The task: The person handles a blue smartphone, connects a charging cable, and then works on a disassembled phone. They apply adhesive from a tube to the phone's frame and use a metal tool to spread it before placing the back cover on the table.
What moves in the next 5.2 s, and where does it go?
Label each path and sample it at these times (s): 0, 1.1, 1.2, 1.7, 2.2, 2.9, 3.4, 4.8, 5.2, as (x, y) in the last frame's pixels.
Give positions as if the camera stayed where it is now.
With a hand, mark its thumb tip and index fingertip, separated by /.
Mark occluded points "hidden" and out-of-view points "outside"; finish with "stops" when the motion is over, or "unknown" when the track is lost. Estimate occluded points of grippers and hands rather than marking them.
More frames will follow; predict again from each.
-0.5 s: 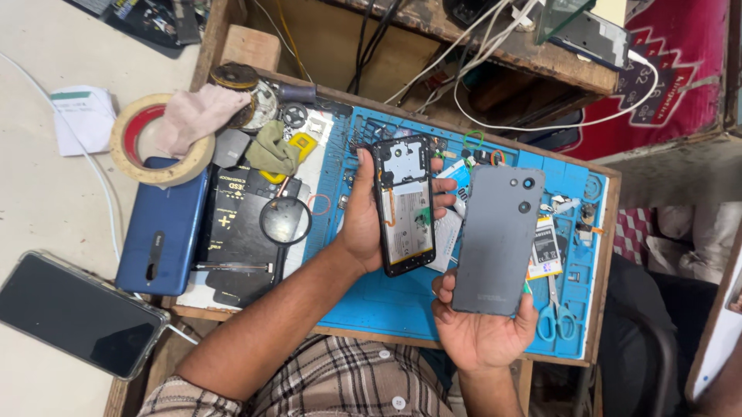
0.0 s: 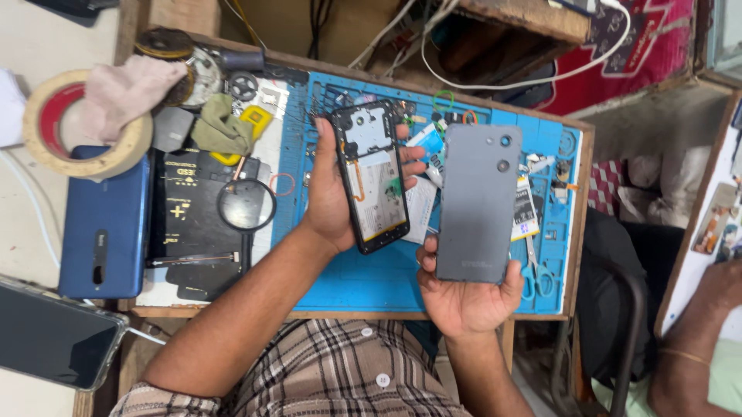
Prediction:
disassembled black phone: (372, 176) (379, 185) (385, 192) (364, 186) (355, 192) (372, 187) (369, 188) (363, 194) (363, 194)
gray phone back cover: (478, 204) (527, 197) (531, 204) (499, 237) (514, 238) (446, 298) (418, 280) (407, 291) (404, 291)
metal tweezers: hidden hidden (470, 240) (470, 240) (470, 240) (470, 240) (470, 240) hidden (430, 273)
left hand: (313, 122)/(403, 129) (333, 124)/(411, 143) (351, 125)/(419, 155) (384, 121)/(410, 164) (419, 199)/(389, 183) (378, 243)/(421, 153) (363, 225)/(413, 158) (377, 317)/(388, 267) (374, 312)/(389, 268)
right hand: (521, 261)/(459, 223) (538, 266)/(501, 215) (549, 268)/(506, 220) (557, 281)/(504, 248) (569, 284)/(520, 264) (506, 308)/(458, 274) (456, 290)/(452, 264) (458, 296)/(442, 277) (448, 293)/(430, 272)

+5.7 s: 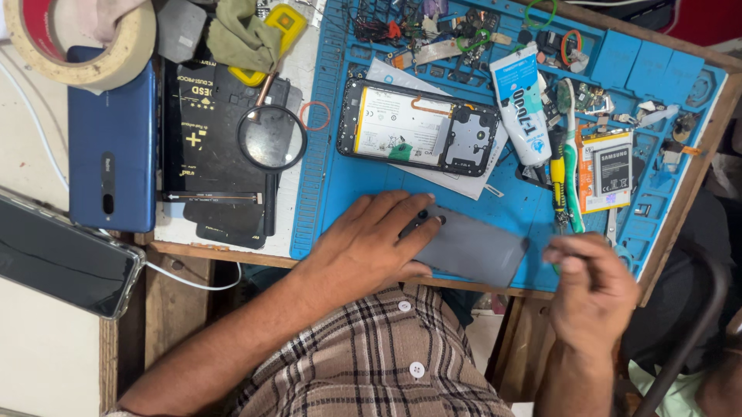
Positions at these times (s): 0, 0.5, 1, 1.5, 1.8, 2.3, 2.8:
gray phone back cover: (461, 246) (476, 241) (481, 236) stops
metal tweezers: (530, 248) (586, 268) (461, 266) (467, 264) stops
left hand: (421, 281)/(432, 223) (422, 285)/(429, 228) (430, 276)/(431, 226) stops
right hand: (554, 254)/(554, 240) (562, 258)/(570, 253) (452, 257)/(466, 265) (457, 255)/(467, 266) (453, 254)/(465, 266) (447, 257)/(459, 263) (447, 259)/(458, 263)

